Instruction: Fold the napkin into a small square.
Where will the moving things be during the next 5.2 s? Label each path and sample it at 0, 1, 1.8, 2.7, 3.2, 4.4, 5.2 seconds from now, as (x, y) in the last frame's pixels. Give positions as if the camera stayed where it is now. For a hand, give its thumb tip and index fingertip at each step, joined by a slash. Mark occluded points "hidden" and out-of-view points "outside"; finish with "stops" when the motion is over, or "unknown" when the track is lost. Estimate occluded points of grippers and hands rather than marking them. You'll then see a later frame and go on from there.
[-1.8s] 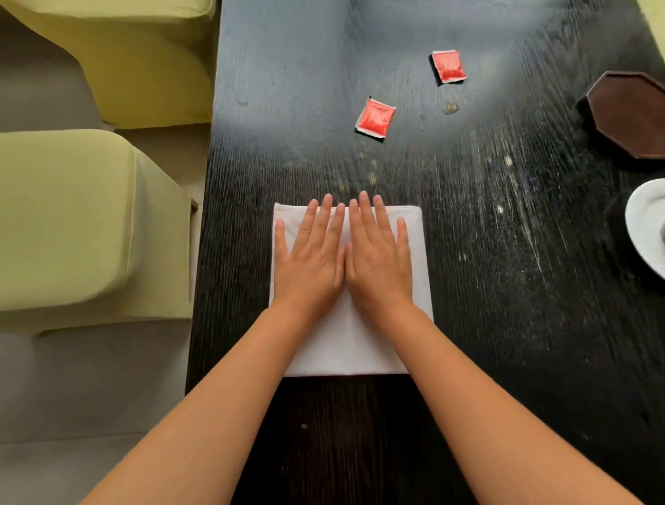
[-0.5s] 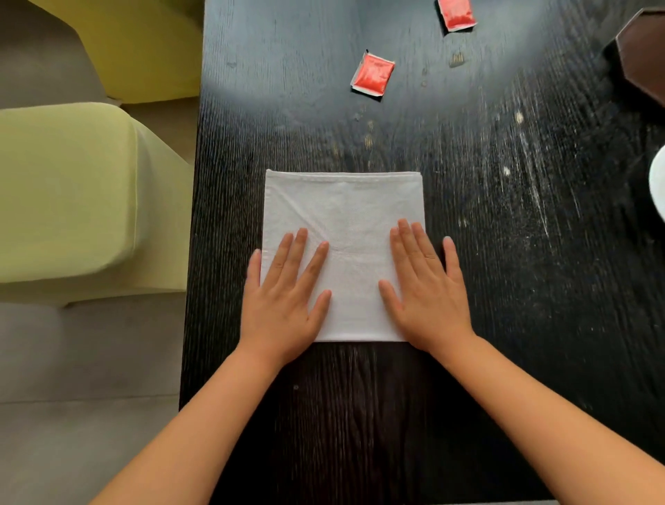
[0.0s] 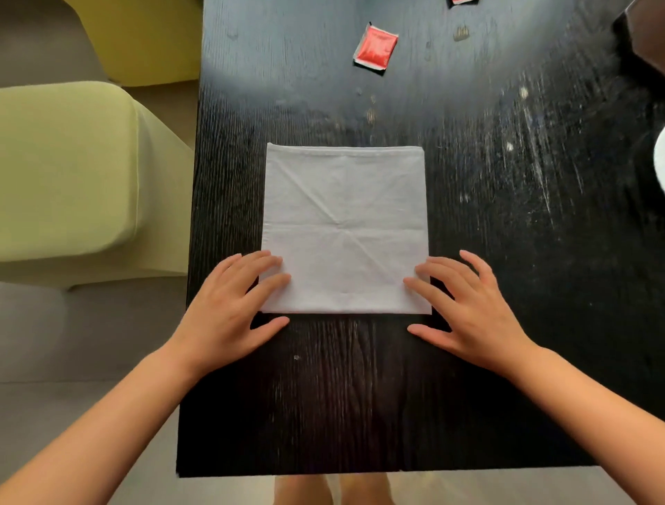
white cloth napkin: (346, 227) (350, 264) (353, 223) (351, 225) (351, 225) (307, 220) (309, 226)
left hand: (287, 316)/(285, 277) (262, 319)/(272, 315) (263, 165)/(269, 159) (314, 225)/(300, 181) (330, 229)/(295, 173) (276, 238)/(249, 199) (300, 232)/(296, 191)
right hand: (409, 318)/(409, 276) (455, 308)/(444, 313) (430, 168)/(427, 182) (380, 223)/(394, 174) (420, 225)/(447, 188) (339, 219)/(337, 175) (315, 237)/(326, 191)

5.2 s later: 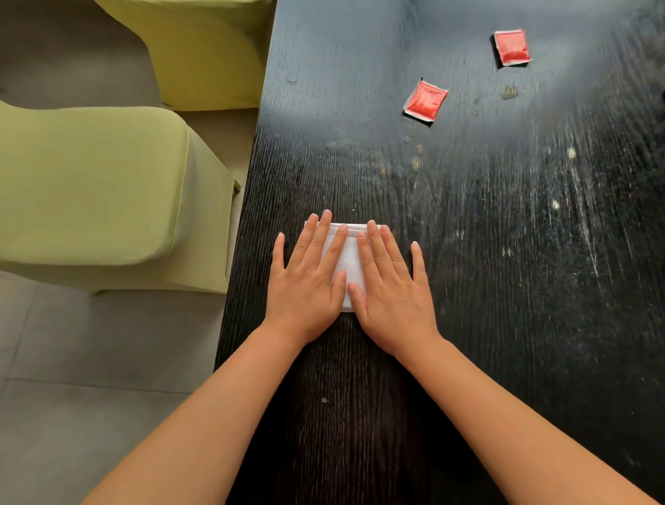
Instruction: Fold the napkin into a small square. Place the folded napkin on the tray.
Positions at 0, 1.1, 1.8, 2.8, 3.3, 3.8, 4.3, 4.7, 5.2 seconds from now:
white cloth napkin: (348, 266) (343, 265) hidden hidden hidden outside outside outside outside
left hand: (339, 271)/(337, 229) (302, 280)/(318, 268) unknown
right hand: (354, 277)/(368, 233) (384, 266)/(379, 244) unknown

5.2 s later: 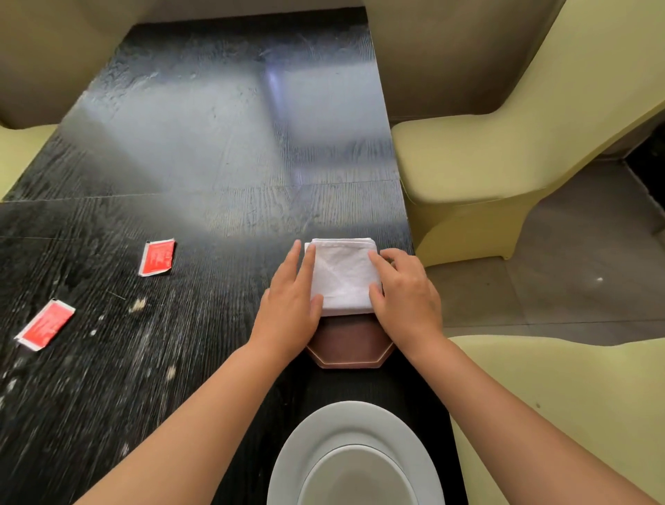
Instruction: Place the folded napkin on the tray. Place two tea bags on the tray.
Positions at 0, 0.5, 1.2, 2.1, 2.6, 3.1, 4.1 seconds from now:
red tea bag packet: (45, 325) (45, 325) (45, 325) (45, 325) (45, 325) (55, 333) outside
red tea bag packet: (157, 257) (157, 257) (157, 257) (157, 257) (157, 257) (154, 264) (91, 346)
left hand: (318, 292)/(310, 242) (326, 297)/(314, 256) (38, 359)/(36, 351) outside (2, 343)/(28, 294) (41, 349)/(53, 323) outside
right hand: (377, 287)/(372, 257) (356, 290)/(356, 255) (109, 366)/(135, 347) outside (133, 291)/(124, 247) (151, 280)/(149, 256) (100, 369)/(90, 382)

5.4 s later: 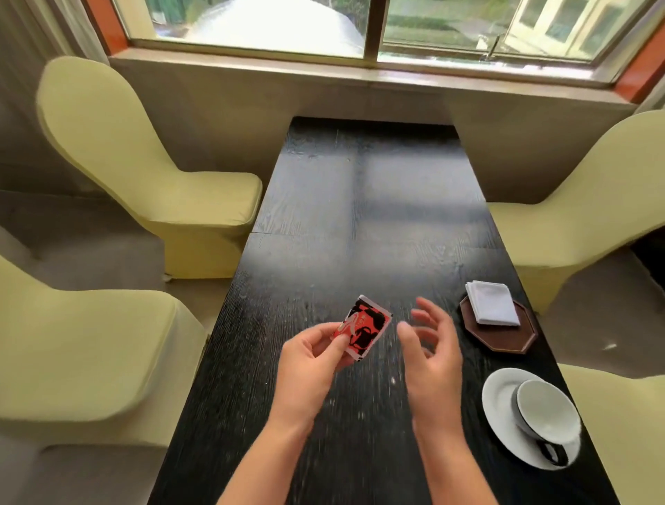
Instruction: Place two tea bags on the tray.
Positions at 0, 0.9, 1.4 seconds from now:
red tea bag packet: (362, 328) (432, 401) (631, 487)
red tea bag packet: (365, 325) (431, 396) (622, 477)
left hand: (348, 335)/(355, 327) (406, 386)/(410, 390) (584, 465)/(612, 490)
right hand: (399, 321)/(409, 300) (448, 391)/(448, 382) (628, 468)/(643, 468)

